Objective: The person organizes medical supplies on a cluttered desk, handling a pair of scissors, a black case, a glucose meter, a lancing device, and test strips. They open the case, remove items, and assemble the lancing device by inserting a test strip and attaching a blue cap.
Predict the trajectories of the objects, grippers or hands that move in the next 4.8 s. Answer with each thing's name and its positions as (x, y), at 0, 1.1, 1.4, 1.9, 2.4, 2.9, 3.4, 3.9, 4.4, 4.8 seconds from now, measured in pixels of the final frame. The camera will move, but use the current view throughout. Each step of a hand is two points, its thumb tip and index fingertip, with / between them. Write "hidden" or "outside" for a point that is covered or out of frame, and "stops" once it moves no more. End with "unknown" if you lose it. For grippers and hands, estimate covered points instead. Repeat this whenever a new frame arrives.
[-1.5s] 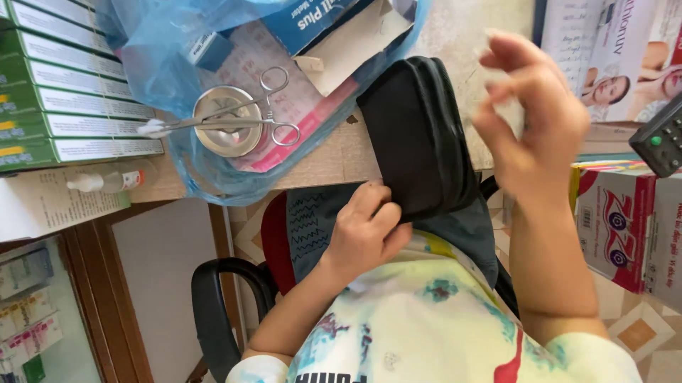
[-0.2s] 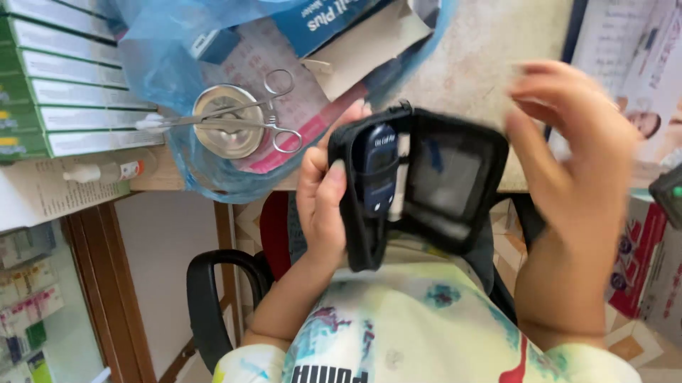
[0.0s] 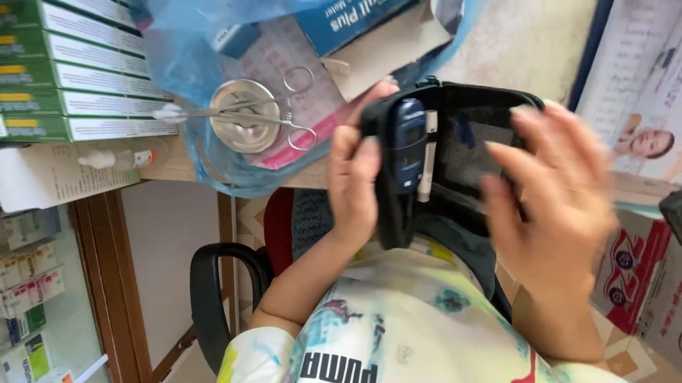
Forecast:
black zippered case: (442, 160) (450, 125) (447, 132) (444, 121) stops
dark blue glucose meter: (408, 146) (379, 117) stops
white lancing pen: (427, 156) (431, 109) stops
small blue test strip box: hidden hidden hidden outside outside (227, 9) (223, 24) (459, 27) (425, 142) (422, 157)
left hand: (375, 140)/(375, 152) (433, 199)/(432, 148) (428, 205)/(425, 154) (198, 60)/(167, 25) (182, 44)/outside (182, 26)/outside (164, 19)/outside (366, 193)/(360, 185) (429, 187)/(385, 109) (425, 203)/(416, 149)
right hand: (492, 165)/(504, 136) (430, 125)/(440, 80) (304, 59)/(272, 39) (261, 35)/(214, 7) (221, 11)/outside (250, 38)/outside (280, 61)/(272, 15) (492, 89)/(501, 60) (426, 188)/(465, 153) (432, 198)/(466, 139)

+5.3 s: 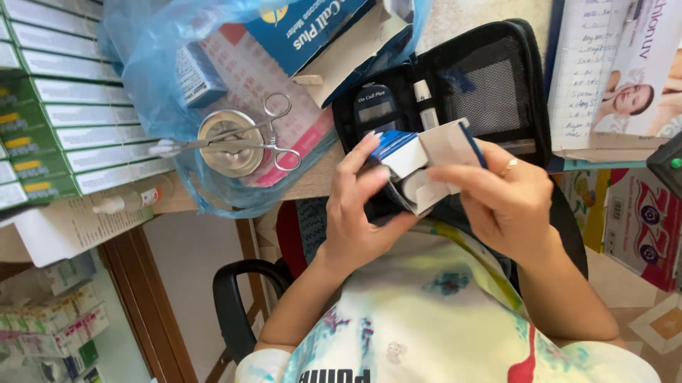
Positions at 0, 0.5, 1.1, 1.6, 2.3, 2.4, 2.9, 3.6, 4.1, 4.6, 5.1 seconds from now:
small blue test strip box: (410, 168) (405, 169) (411, 151) (409, 134) (367, 126) (344, 124) (207, 67) (228, 76) stops
white-capped test strip vial: (418, 188) hidden hidden hidden (464, 140) (504, 132) (488, 158) (427, 174) (362, 148) (378, 137) (360, 136)
left hand: (418, 210)/(380, 166) (407, 202)/(414, 176) (402, 186)/(426, 162) (397, 170)/(424, 153) (372, 160)/(375, 129) (356, 161)/(334, 118) (239, 91)/(178, 63) (418, 215)/(409, 157) (381, 166)/(360, 140) (396, 152)/(375, 122) (381, 151)/(357, 124)
right hand: (465, 181)/(444, 165) (429, 209)/(434, 167) (447, 173)/(459, 158) (432, 166)/(443, 128) (473, 166)/(492, 133) (517, 167)/(528, 126) (509, 188)/(538, 146) (452, 186)/(464, 151) (468, 144)/(473, 106) (466, 121)/(470, 89) (476, 119)/(483, 93)

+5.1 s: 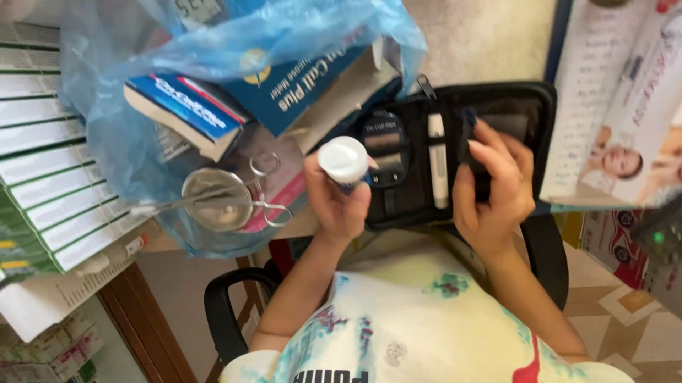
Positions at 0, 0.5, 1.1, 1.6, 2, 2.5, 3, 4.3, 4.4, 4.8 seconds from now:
white-capped test strip vial: (344, 165) (342, 161) (351, 199) (404, 259) (411, 261) (412, 257) (415, 258) (427, 251) (424, 249) (425, 244)
left hand: (366, 184)/(341, 151) (367, 175)/(336, 149) (378, 210)/(341, 185) (407, 269)/(410, 243) (411, 268)/(413, 242) (411, 267)/(414, 241) (413, 269)/(417, 240) (427, 266)/(430, 228) (425, 266)/(429, 227) (423, 262)/(429, 222)
right hand: (466, 160)/(476, 139) (456, 178)/(462, 164) (456, 188)/(459, 176) (491, 189)/(494, 171) (431, 197)/(454, 203) (433, 188)/(456, 201) (435, 187)/(457, 202) (447, 185)/(466, 192) stops

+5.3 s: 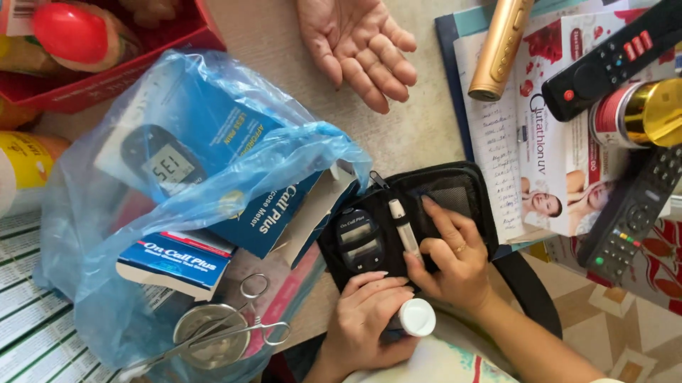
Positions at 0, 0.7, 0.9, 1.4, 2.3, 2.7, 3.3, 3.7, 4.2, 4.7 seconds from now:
white-capped test strip vial: (408, 319) (390, 341) (375, 353) (357, 373) (373, 344) (378, 341) (377, 341) (376, 340) (378, 341) (344, 355)
left hand: (420, 331)/(407, 292) (405, 347)/(387, 323) (392, 345)/(369, 335) (372, 356)/(348, 350) (384, 340)/(360, 331) (388, 341)/(366, 329) (387, 338)/(366, 328) (387, 338)/(365, 327) (387, 339)/(366, 329) (364, 339)/(333, 339)
right hand: (408, 248)/(427, 246) (398, 264)/(412, 251) (400, 266)/(411, 249) (429, 259)/(436, 253) (394, 265)/(412, 262) (399, 265)/(416, 263) (398, 264)/(415, 263) (397, 265)/(414, 263) (397, 266)/(415, 264) (406, 259)/(418, 257)

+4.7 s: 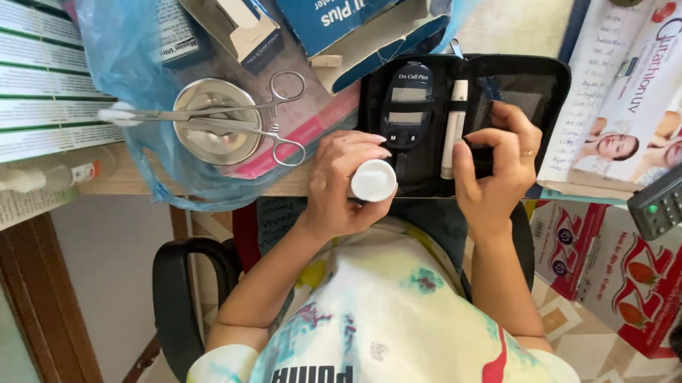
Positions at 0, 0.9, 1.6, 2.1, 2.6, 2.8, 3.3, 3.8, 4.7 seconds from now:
dark blue glucose meter: (407, 106) (407, 106) (407, 106) (407, 106) (407, 106) (407, 106) (410, 101) (409, 123) (457, 145)
white-capped test strip vial: (371, 184) (368, 173) (366, 179) (376, 186) (371, 183) (382, 203) (383, 204) (386, 199) (378, 196)
left hand: (394, 184)/(374, 155) (391, 183)/(371, 150) (391, 179)/(368, 153) (394, 190)/(381, 164) (396, 192)/(381, 164) (397, 208)/(389, 180) (388, 212)/(383, 180) (390, 207)/(385, 176) (390, 197)/(382, 171)
right hand: (459, 143)/(474, 144) (548, 144)/(521, 142) (541, 146)/(533, 125) (450, 147)/(492, 92) (483, 138)/(504, 109) (468, 128)/(486, 91) (420, 97)/(430, 56) (421, 89)/(424, 77) (451, 173)/(488, 116)

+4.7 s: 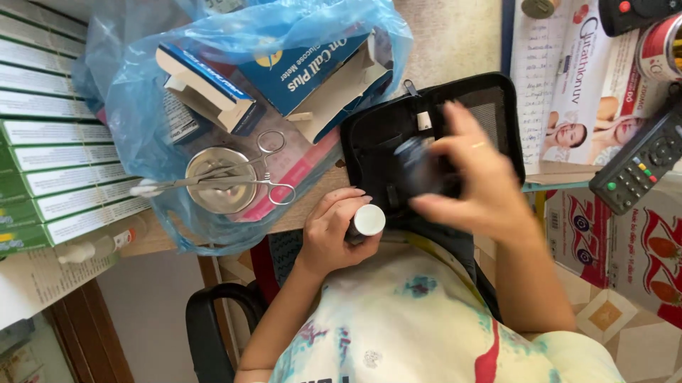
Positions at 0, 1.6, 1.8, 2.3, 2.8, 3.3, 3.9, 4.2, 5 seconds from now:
black zippered case: (432, 151) (426, 142) (421, 147) (374, 133) (302, 95) (213, 47) stops
dark blue glucose meter: (418, 170) (459, 53) stops
white lancing pen: (425, 133) (428, 166) (448, 171) (519, 153) (453, 125) (434, 104) stops
white-capped test strip vial: (364, 223) (378, 168) (377, 169) (349, 168) (384, 146) (407, 132) (407, 131) (407, 131) (417, 177)
left hand: (377, 222)/(362, 202) (396, 181)/(375, 161) (394, 184)/(371, 160) (375, 195)/(339, 156) unknown
right hand: (421, 194)/(441, 141) (430, 179)/(448, 177) (462, 191)/(465, 188) (514, 177)/(510, 175) (456, 148)/(464, 154) (444, 129)/(463, 124) (462, 135)/(469, 138) (445, 144)/(475, 118) (406, 170)/(421, 154)

